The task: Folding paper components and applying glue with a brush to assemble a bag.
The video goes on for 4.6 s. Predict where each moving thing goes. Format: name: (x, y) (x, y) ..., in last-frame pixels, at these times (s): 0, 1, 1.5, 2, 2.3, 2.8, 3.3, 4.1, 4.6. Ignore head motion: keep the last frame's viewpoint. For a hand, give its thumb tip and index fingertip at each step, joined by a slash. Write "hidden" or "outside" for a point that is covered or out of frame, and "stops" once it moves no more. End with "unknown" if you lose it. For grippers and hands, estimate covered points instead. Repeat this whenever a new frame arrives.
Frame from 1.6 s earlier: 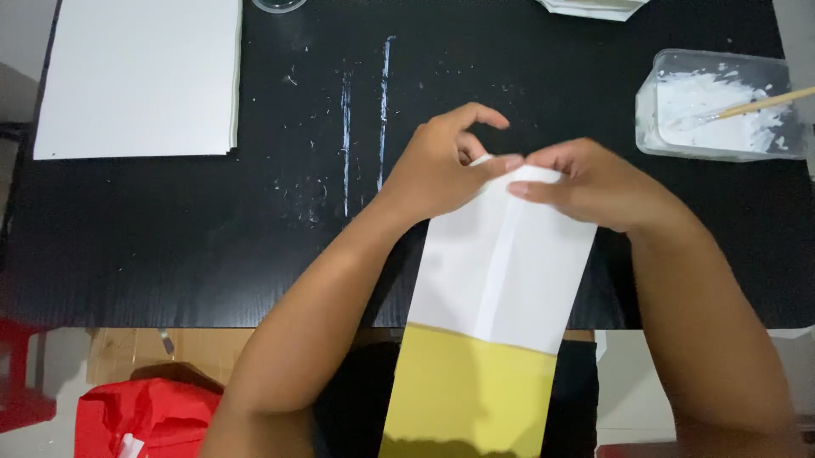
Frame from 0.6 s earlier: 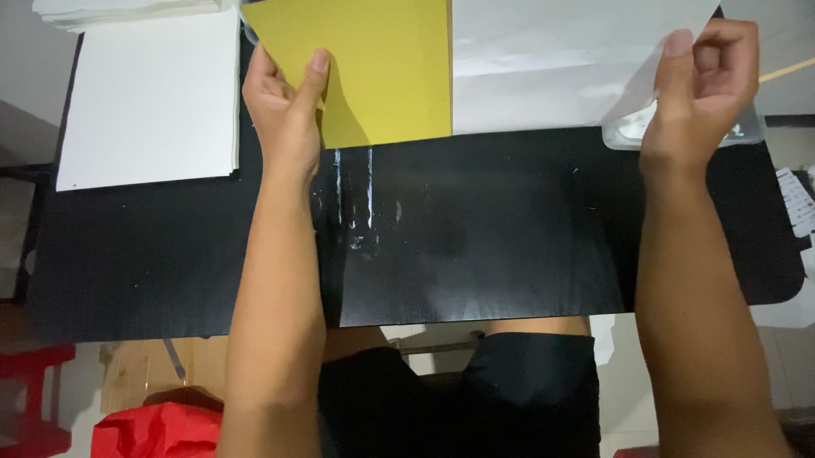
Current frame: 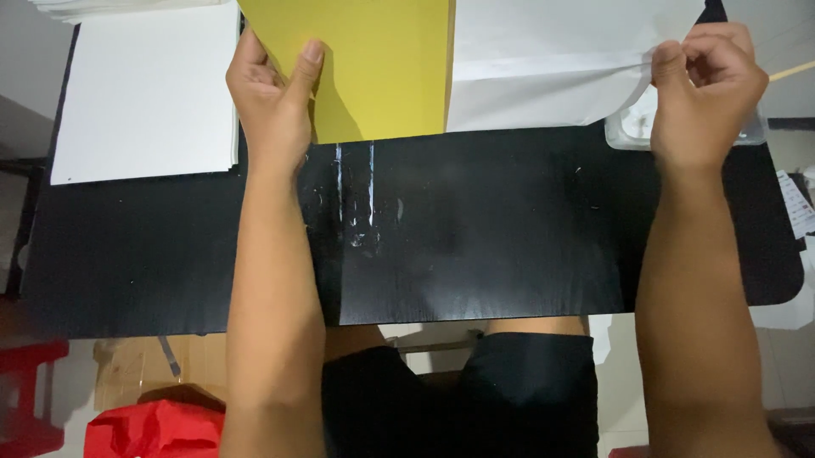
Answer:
yellow cardboard template: (407, 66) (246, 42) (268, 53) (306, 57) (390, 78) (447, 169) (441, 168) (439, 172) (425, 174)
white paper sheet: (148, 97) (148, 97) (148, 97) (148, 97) (148, 97) (148, 97) (148, 97) (148, 97) (65, 145)
left hand: (315, 43)/(296, 13) (169, 47)/(142, 36) (191, 48)/(173, 36) (232, 42)/(223, 28) (292, 61)/(334, 25) (370, 73)/(376, 54) (164, 151)/(131, 127) (184, 174)/(178, 156) (180, 165)/(177, 145)

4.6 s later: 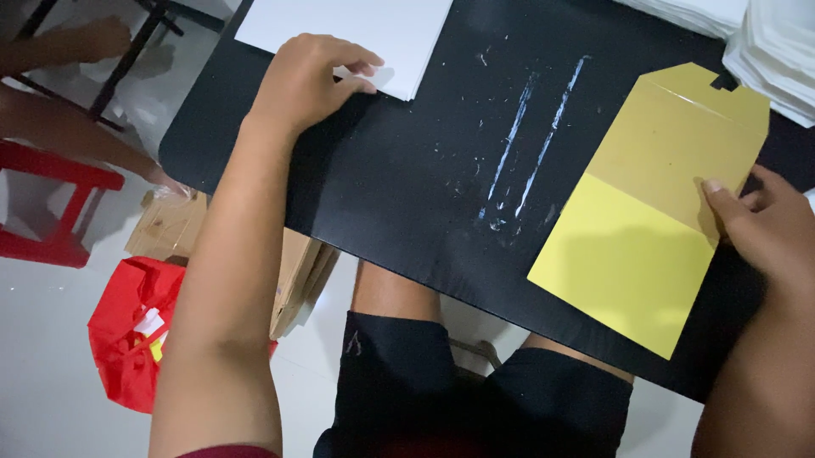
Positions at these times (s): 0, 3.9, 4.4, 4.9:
yellow cardboard template: (655, 209) (637, 229) stops
white paper sheet: (354, 25) outside outside outside
left hand: (371, 81)/(379, 61) outside outside (260, 117)/(169, 53)

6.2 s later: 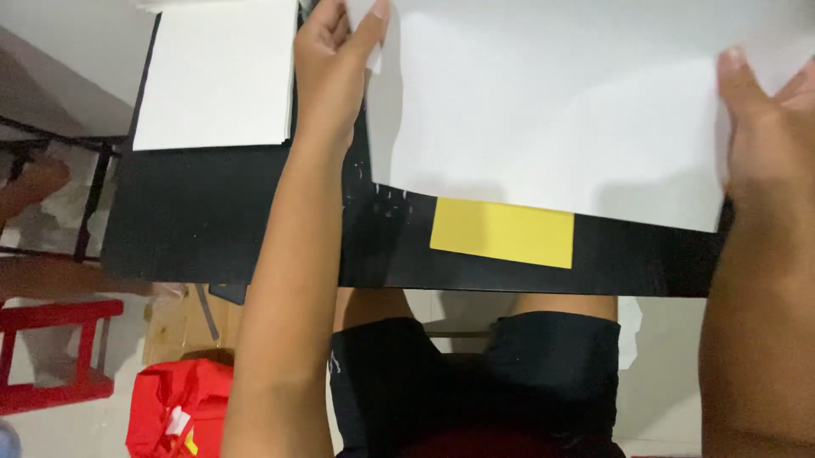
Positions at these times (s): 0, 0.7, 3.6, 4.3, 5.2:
yellow cardboard template: (503, 229) (503, 229) (366, 179) (440, 184) (454, 187)
white paper sheet: (554, 102) (540, 71) (591, 85) (530, 130) (465, 113)
left hand: (379, 8)/(372, 13) (376, 19)/outside (300, 43)/(313, 39) (400, 53)/(411, 51) (402, 78)/(416, 68)
right hand: (734, 48)/(756, 62) (700, 23)/outside (698, 27)/(682, 23) (573, 92)/(630, 13) (554, 118)/(548, 79)

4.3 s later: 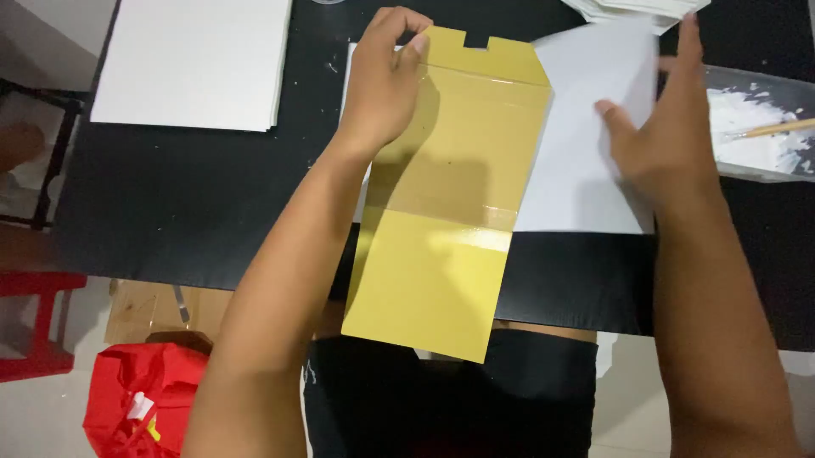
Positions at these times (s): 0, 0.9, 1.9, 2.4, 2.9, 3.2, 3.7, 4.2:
yellow cardboard template: (448, 197) (460, 193) (479, 187) (467, 200) stops
white paper sheet: (554, 146) (481, 116) stops
left hand: (416, 41)/(429, 41) (414, 68)/(431, 59) (467, 97)/(461, 46) (493, 152)/(488, 67) (492, 153)/(485, 71) (492, 125)/(484, 62) (463, 73)/(451, 40) (492, 157)/(480, 87)
right hand: (604, 106)/(686, 24) (577, 131)/(574, 86) (564, 121)/(560, 81) (565, 122)/(561, 81) (564, 122)/(561, 82) (571, 112)/(582, 62) (581, 360)/(582, 383) (576, 315)/(572, 312)

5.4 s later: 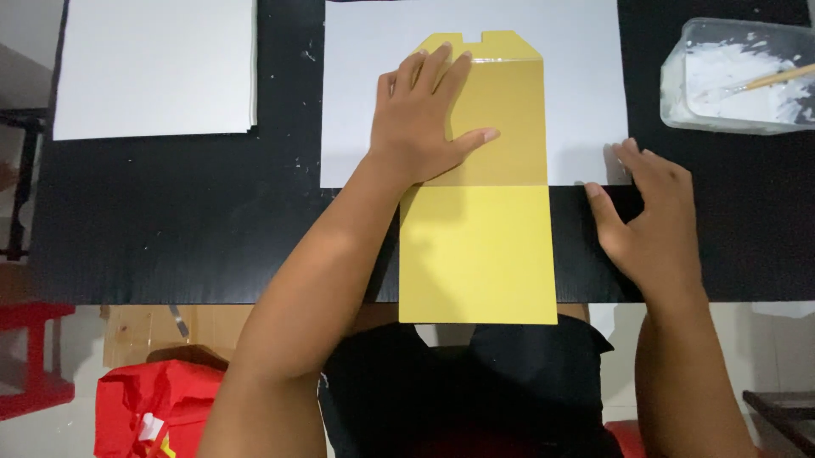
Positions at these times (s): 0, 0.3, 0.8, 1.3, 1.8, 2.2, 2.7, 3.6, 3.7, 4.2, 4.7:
left hand: (491, 129)/(467, 56) (490, 131)/(467, 58) (493, 132)/(466, 57) (465, 104)/(462, 61) (478, 112)/(474, 57) (477, 127)/(466, 65) (514, 149)/(534, 99) (547, 69)/(550, 1) (547, 58)/outside (510, 172)/(538, 123) (476, 185)/(474, 150)
right hand: (595, 192)/(614, 147) (597, 164)/(614, 124) (576, 114)/(585, 123) (481, 153)/(486, 158) (505, 136)/(499, 156) (495, 220)/(528, 165) (493, 222)/(526, 168) (491, 224)/(526, 167) (491, 225)/(526, 168) (504, 218)/(530, 167) (501, 215)/(528, 171)

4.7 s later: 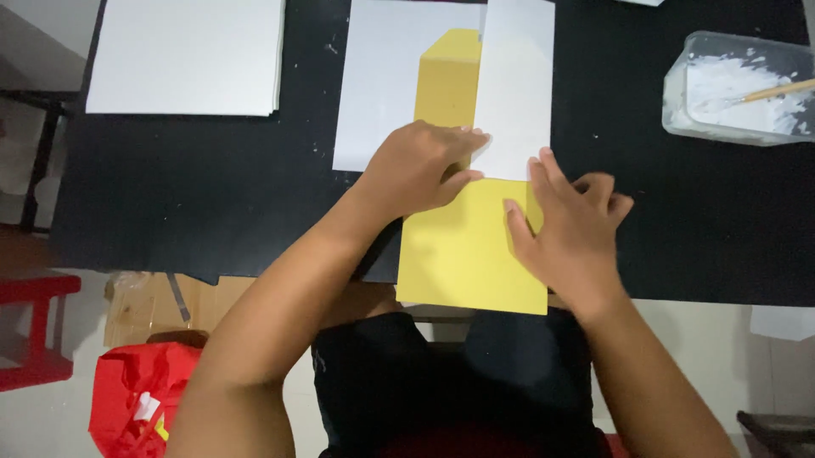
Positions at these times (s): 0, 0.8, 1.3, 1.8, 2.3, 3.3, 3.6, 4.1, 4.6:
white paper sheet: (486, 92) (486, 92) (478, 105) (477, 105) (477, 106) (484, 93) stops
left hand: (484, 178)/(483, 145) (476, 153)/(456, 154) (397, 33)/outside (392, 54)/(369, 61) (460, 45)/(458, 73) (482, 104)/(484, 53) (481, 98)/(476, 48) (486, 97)/(486, 50) (496, 108)/(490, 55)
right hand: (506, 207)/(533, 168) (468, 75)/(474, 28) (467, 76)/(474, 30) (467, 77)/(474, 31) (469, 79)/(472, 31) (481, 73)/(486, 23) (487, 66)/(495, 16) (483, 64)/(493, 14) (467, 57)/(469, 8)

